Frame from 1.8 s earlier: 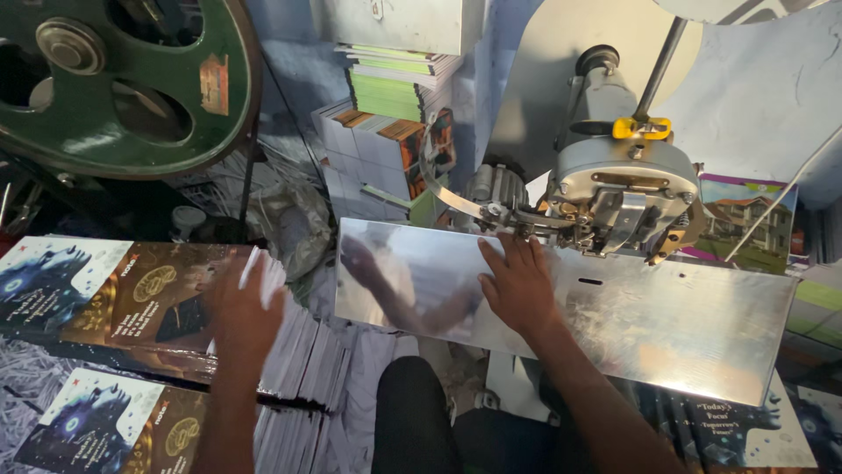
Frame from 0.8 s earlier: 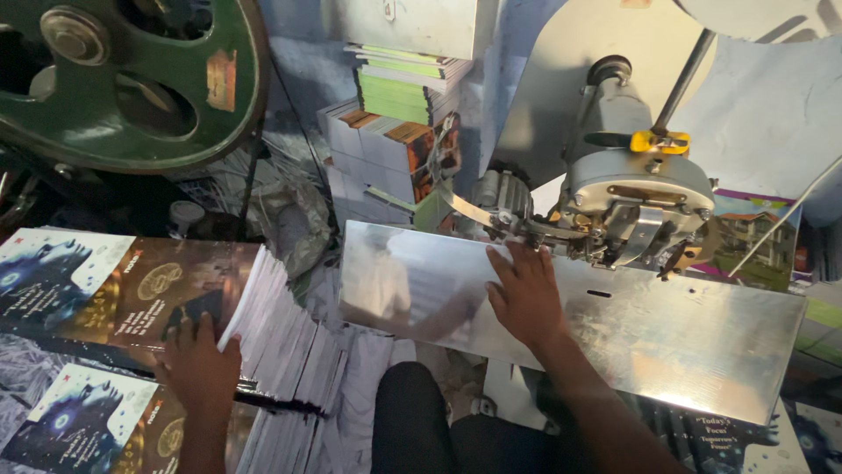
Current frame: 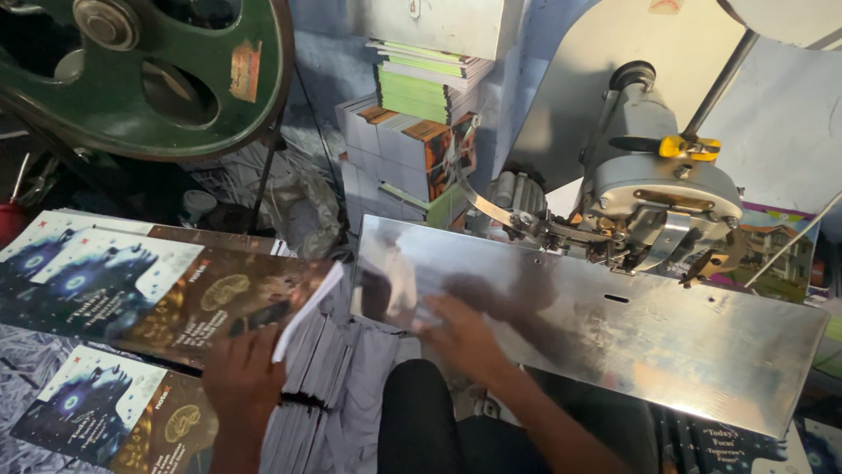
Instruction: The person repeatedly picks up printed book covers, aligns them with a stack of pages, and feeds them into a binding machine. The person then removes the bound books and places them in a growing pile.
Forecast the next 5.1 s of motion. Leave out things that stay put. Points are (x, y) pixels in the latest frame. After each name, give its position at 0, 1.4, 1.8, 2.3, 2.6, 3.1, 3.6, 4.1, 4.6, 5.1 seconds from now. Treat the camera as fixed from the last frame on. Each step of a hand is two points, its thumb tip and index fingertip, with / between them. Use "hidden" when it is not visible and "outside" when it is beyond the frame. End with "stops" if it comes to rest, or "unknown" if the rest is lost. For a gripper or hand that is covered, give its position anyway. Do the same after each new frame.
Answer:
blue and brown covered booklet: (166, 300) (308, 326) (339, 328) (340, 326) (341, 330) (340, 328) (343, 327) (344, 328) (347, 325) (377, 330)
left hand: (273, 354)/(270, 326) (386, 306)/(372, 268) (393, 296)/(386, 262) (397, 292)/(387, 265) (400, 295)/(390, 266) (399, 301)/(397, 267) (401, 300)/(396, 268) (399, 298)/(393, 266) (398, 290)/(386, 265) (422, 296)/(415, 265)
right hand: (424, 327)/(427, 298) (458, 337)/(444, 314) (489, 336)/(476, 312) (493, 334)/(483, 310) (496, 338)/(482, 313) (499, 341)/(487, 317) (498, 338)/(486, 316) (496, 338)/(484, 315) (506, 351)/(499, 339) (539, 379)/(528, 374)

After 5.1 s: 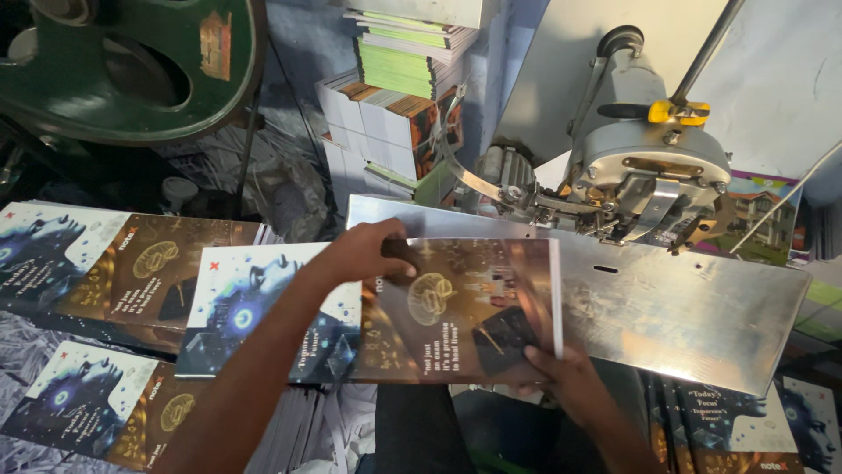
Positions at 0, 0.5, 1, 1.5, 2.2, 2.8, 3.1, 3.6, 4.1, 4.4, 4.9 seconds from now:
blue and brown covered booklet: (362, 312) (416, 329) (442, 349) (470, 323) (449, 295) (407, 309) (346, 306) (236, 233) (296, 220) (339, 241) (393, 261)
left hand: (409, 274)/(401, 243) (320, 270)/(295, 279) (334, 282)/(324, 295) (272, 311)/(295, 323) (224, 290)/(221, 251) (195, 222)/(195, 199) (110, 198)/(109, 171) (44, 107)/(45, 83) (100, 111)/(109, 92) (182, 149)/(182, 143) (262, 183)/(268, 177)
right hand: (531, 351)/(520, 347) (596, 367)/(585, 373) (651, 382)/(637, 368) (681, 385)/(671, 374) (684, 365)/(668, 361) (665, 363)/(645, 373) (616, 363)/(590, 361) (482, 305)/(464, 300) (489, 250)/(475, 245) (516, 244)/(513, 250) (567, 252)/(567, 266)

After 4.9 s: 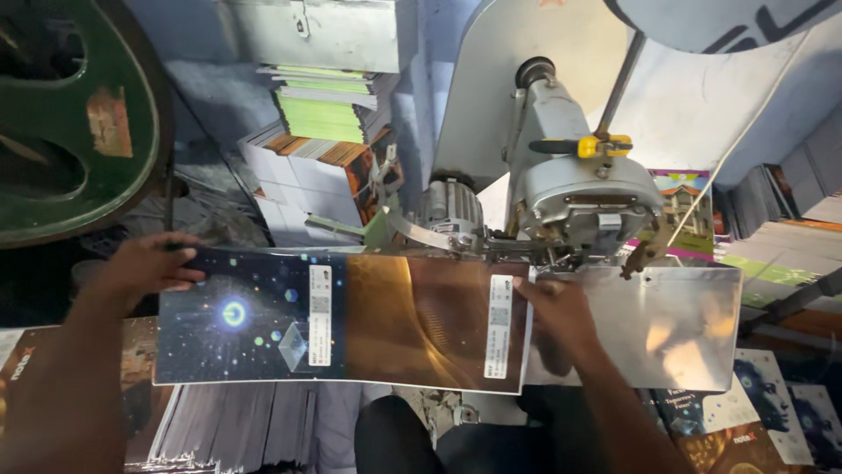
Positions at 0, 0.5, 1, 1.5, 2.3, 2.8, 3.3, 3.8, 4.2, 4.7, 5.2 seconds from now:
blue and brown covered booklet: (346, 317) (385, 324) (412, 321) (420, 325) (434, 325) (457, 326) (466, 324) (469, 326) (485, 327) (508, 329) (524, 329)
left hand: (189, 254)/(197, 245) (238, 269)/(244, 258) (267, 262)/(275, 252) (275, 265)/(283, 256) (292, 267)/(295, 252) (317, 268)/(312, 249) (324, 273)/(318, 251) (326, 276)/(321, 253) (342, 278)/(336, 254) (362, 278)/(358, 253) (374, 283)/(369, 258)
right hand: (520, 282)/(523, 295) (556, 287)/(571, 303) (584, 291)/(613, 265) (592, 297)/(594, 265) (606, 297)/(610, 271) (628, 298)/(634, 267) (639, 296)/(641, 263) (644, 296)/(647, 264) (659, 298)/(663, 266) (685, 300)/(687, 269) (701, 299)/(704, 267)

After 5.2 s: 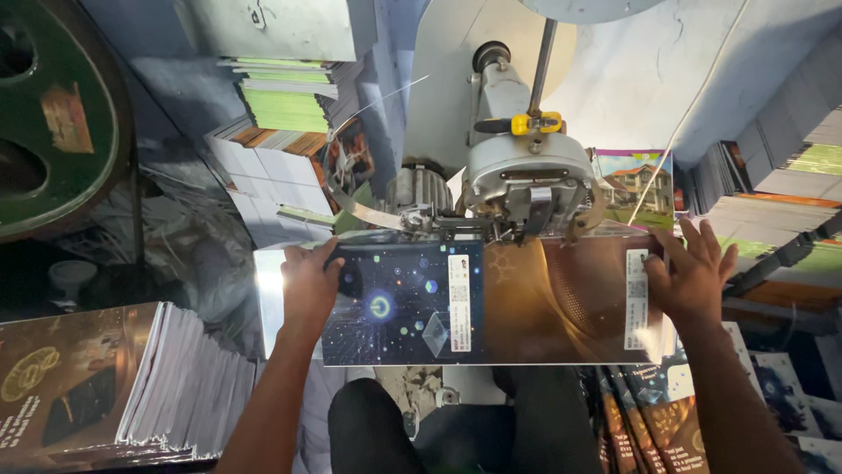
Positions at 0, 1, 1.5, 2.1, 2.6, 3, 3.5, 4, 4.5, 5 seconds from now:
blue and brown covered booklet: (485, 300) (497, 300) (518, 300) (540, 299) (547, 301) (563, 301) (585, 299) (611, 306) (616, 302) (622, 302)
left hand: (339, 264)/(332, 240) (348, 267)/(332, 249) (368, 270)/(364, 251) (392, 270)/(387, 250) (399, 271)/(394, 252) (414, 272)/(409, 253) (436, 273)/(431, 250) (452, 279)/(448, 255) (460, 278)/(456, 250) (465, 281)/(462, 253)
right hand: (651, 262)/(655, 231) (622, 255)/(640, 230) (531, 255)/(536, 239) (540, 256)/(553, 238) (548, 258)/(561, 239) (541, 257)/(556, 240) (528, 254)/(545, 235) (546, 259)/(566, 240) (555, 255)/(576, 230) (560, 256)/(575, 234)

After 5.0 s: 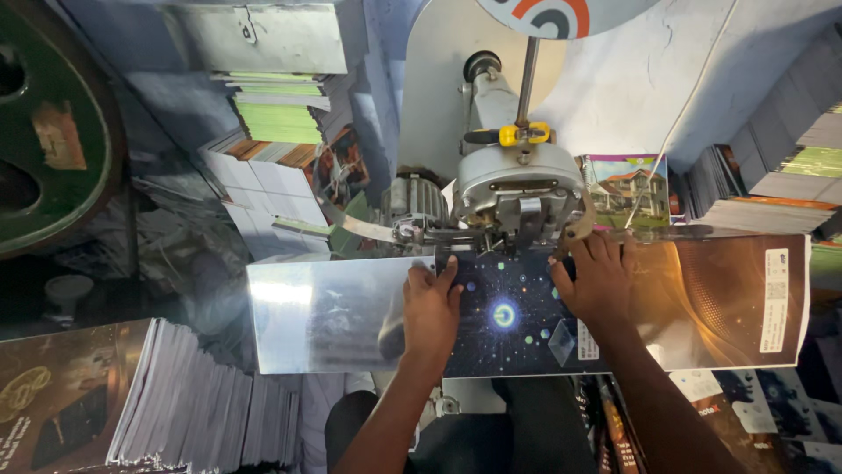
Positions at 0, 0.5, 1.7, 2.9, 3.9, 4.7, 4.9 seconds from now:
blue and brown covered booklet: (616, 305) (617, 310) (661, 306) (660, 304) (725, 322) outside outside
left hand: (459, 288)/(456, 260) (470, 290)/(468, 261) (498, 295)/(497, 267) (496, 296)/(494, 266) (507, 312)/(495, 273) (504, 320)/(491, 275) (506, 321)/(491, 276)
right hand: (554, 261)/(568, 238) (542, 265)/(547, 246) (543, 263)/(563, 254) (668, 298)/(647, 239) (732, 299)/(730, 286) outside outside

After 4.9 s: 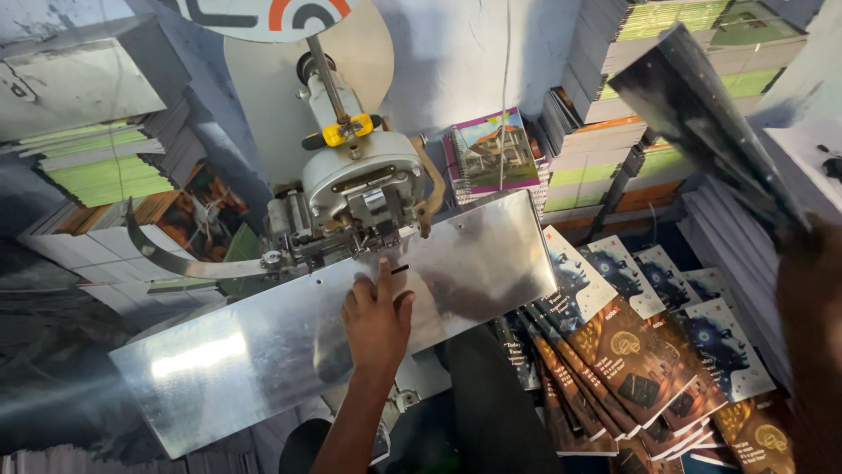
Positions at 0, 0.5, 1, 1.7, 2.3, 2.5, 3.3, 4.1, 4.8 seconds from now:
blue and brown covered booklet: (770, 198) (649, 347) (582, 315) (582, 315) (582, 315) (582, 315) hidden hidden hidden
left hand: (412, 298)/(384, 262) (412, 299)/(384, 260) (413, 300)/(387, 261) (399, 306)/(387, 271) (321, 325)/(305, 294) (285, 341)/(259, 307) outside outside outside
right hand: (789, 233)/(793, 231) (592, 335)/(584, 310) (566, 255)/(562, 228) (453, 264)/(444, 235) (345, 298)/(323, 280) (309, 304)/(282, 277) (287, 315)/(262, 282) (285, 315)/(262, 282) (171, 466)/(181, 473)

